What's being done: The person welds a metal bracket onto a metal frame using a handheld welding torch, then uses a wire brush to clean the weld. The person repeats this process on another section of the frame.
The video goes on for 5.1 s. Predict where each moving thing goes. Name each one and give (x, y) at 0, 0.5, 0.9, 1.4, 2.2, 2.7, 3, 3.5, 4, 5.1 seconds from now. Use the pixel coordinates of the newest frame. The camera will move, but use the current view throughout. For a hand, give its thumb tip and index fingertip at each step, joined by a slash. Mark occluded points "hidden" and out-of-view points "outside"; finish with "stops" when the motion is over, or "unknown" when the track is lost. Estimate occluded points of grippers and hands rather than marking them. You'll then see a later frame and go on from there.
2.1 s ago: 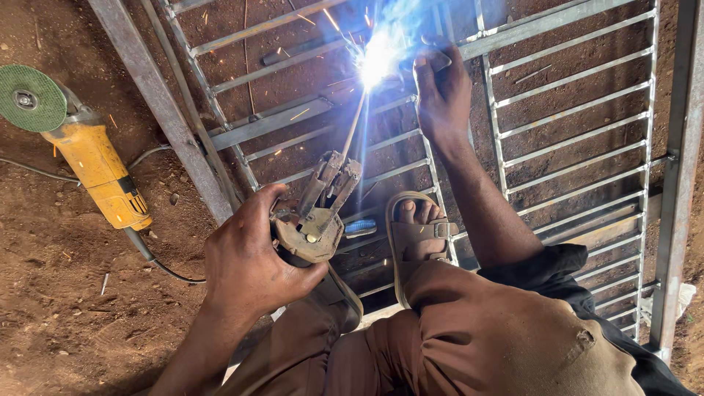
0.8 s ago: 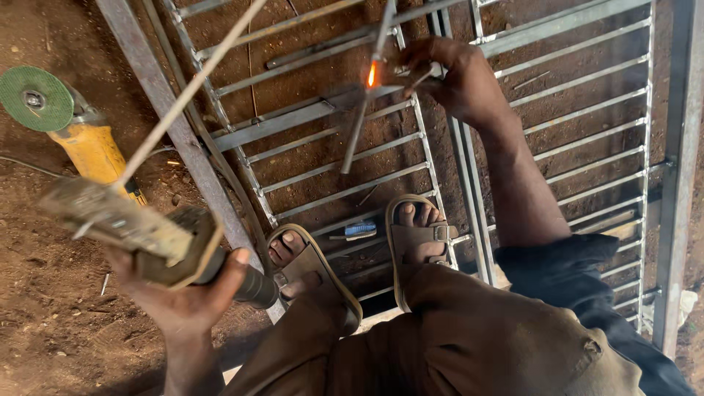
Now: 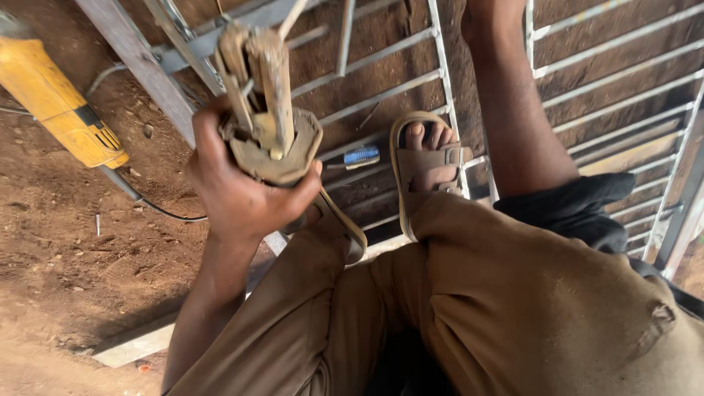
welding electrode holder: (269, 132) (291, 110) (295, 112) (296, 117) (304, 119) (306, 120) (306, 121) (303, 119) (304, 117) (303, 113)
slotted metal latch plate with rod: outside (344, 26) outside outside outside outside outside outside outside outside
left hand: (309, 151)/(241, 101) (321, 136)/(261, 78) (327, 142)/(260, 73) (328, 147)/(261, 74) (330, 151)/(265, 78) (330, 153)/(268, 79) (329, 156)/(265, 79) (326, 154)/(264, 77) (329, 155)/(265, 75) (324, 148)/(263, 67)

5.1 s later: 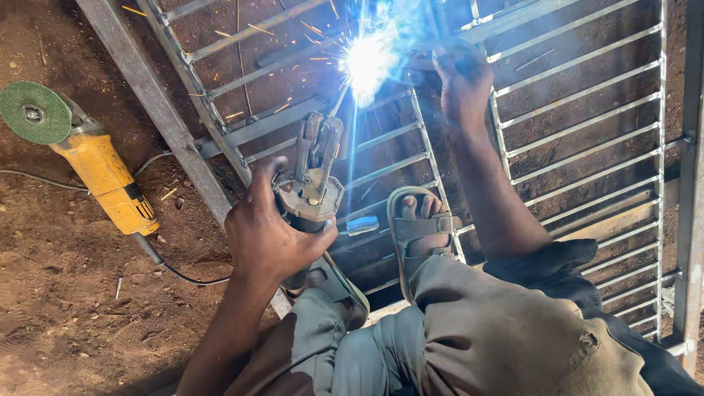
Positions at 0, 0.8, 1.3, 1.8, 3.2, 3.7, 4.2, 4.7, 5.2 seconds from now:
welding electrode holder: (310, 189) (188, 260) hidden hidden (174, 318) stops
slotted metal latch plate with rod: (416, 59) (394, 61) outside hidden hidden hidden hidden hidden hidden
left hand: (327, 217)/(280, 156) (234, 261)/(126, 261) unknown
right hand: (436, 51)/(442, 35) (438, 61)/(431, 63) (580, 27)/(563, 16) (489, 29)/(482, 26) (362, 99)/(355, 90) (405, 114)/(397, 106) (390, 110)/(383, 101) (390, 113)/(383, 105) (390, 114)/(382, 108)

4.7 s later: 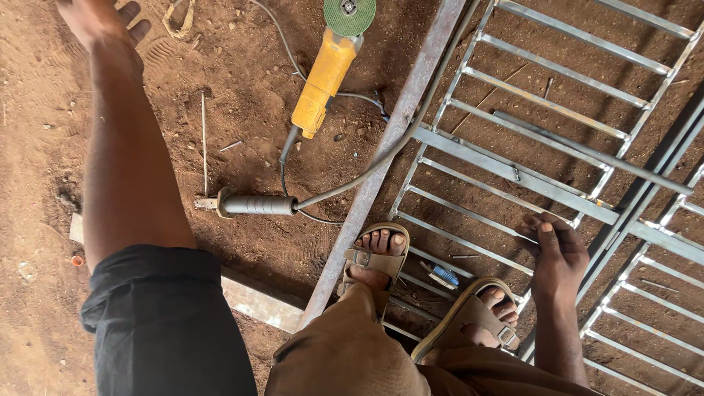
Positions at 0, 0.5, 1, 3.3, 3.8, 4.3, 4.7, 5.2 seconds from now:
slotted metal latch plate: hidden hidden (366, 70) (516, 259) (514, 251) (513, 254) (485, 247) (471, 246)
blue and white tape measure: (443, 276) (443, 276) (443, 276) (443, 276) (443, 276) (444, 279) (475, 250) (434, 250)
left hand: outside outside (356, 113)/(345, 99) unknown
right hand: (548, 227)/(543, 216) (544, 227)/(538, 217) (489, 225)/(503, 200) (506, 260)/(504, 255) (504, 256)/(503, 249) (496, 255)/(502, 247) (480, 261)/(469, 239) (450, 260)/(450, 243)

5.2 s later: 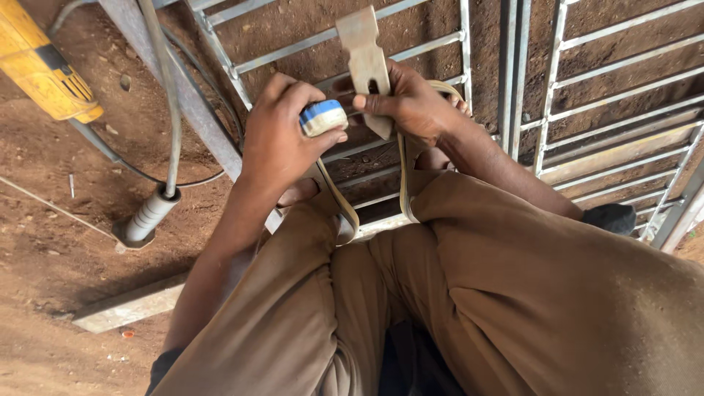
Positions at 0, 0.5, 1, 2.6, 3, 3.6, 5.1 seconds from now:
slotted metal latch plate: (367, 68) (361, 60) (406, 26) (350, 41) stops
blue and white tape measure: (323, 118) (319, 102) outside hidden hidden hidden (352, 96)
left hand: (345, 140)/(320, 102) (336, 119)/(316, 76) (221, 16)/(219, 2) unknown
right hand: (355, 106)/(348, 83) (358, 93)/(353, 75) (408, 40)/(400, 12) (355, 58)/(350, 47) stops

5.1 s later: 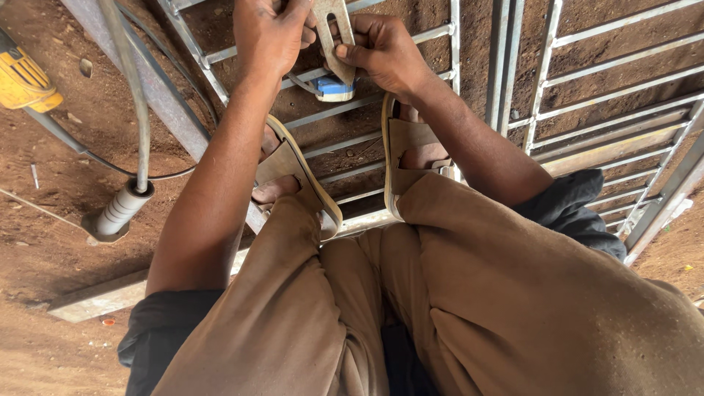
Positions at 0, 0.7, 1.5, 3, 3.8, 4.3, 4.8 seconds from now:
welding electrode holder: (119, 211) (119, 211) (6, 301) (284, 169) (283, 164) (262, 195) (207, 182)
slotted metal latch plate: (333, 31) (339, 6) (331, 10) (330, 12) (332, 15) (333, 19) (339, 43)
left hand: outside/(310, 2) (143, 233)/(145, 230) outside (288, 185)/(235, 139) (296, 183)/(232, 127) (283, 192)/(209, 146) (264, 189)/(154, 153)
right hand: (337, 50)/(331, 37) (349, 49)/(344, 33) (340, 51)/(333, 41) (340, 54)/(332, 37) (340, 51)/(328, 30) (347, 56)/(342, 47) (345, 51)/(343, 37)

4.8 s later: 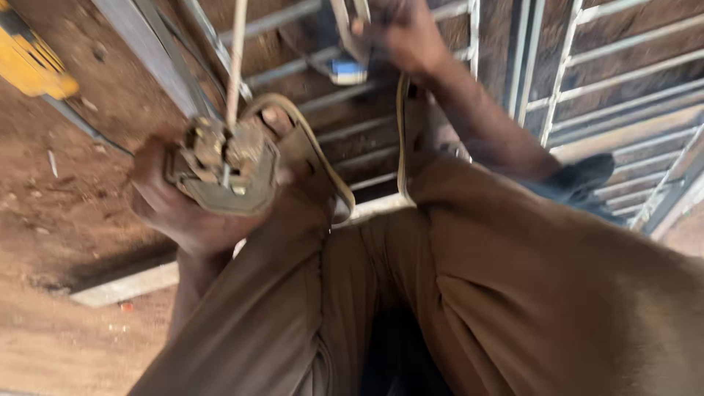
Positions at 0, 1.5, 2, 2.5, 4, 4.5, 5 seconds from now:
welding electrode holder: (223, 165) (114, 145) (154, 145) (298, 54) (313, 61) (316, 59) (313, 56)
slotted metal latch plate: (352, 22) hidden hidden hidden outside outside outside
left hand: (281, 170)/(172, 133) (200, 158)/(49, 184) (222, 146)/(74, 156) (331, 76)/(254, 6) (338, 96)/(269, 9) (338, 100)/(268, 8) (333, 96)/(262, 0)

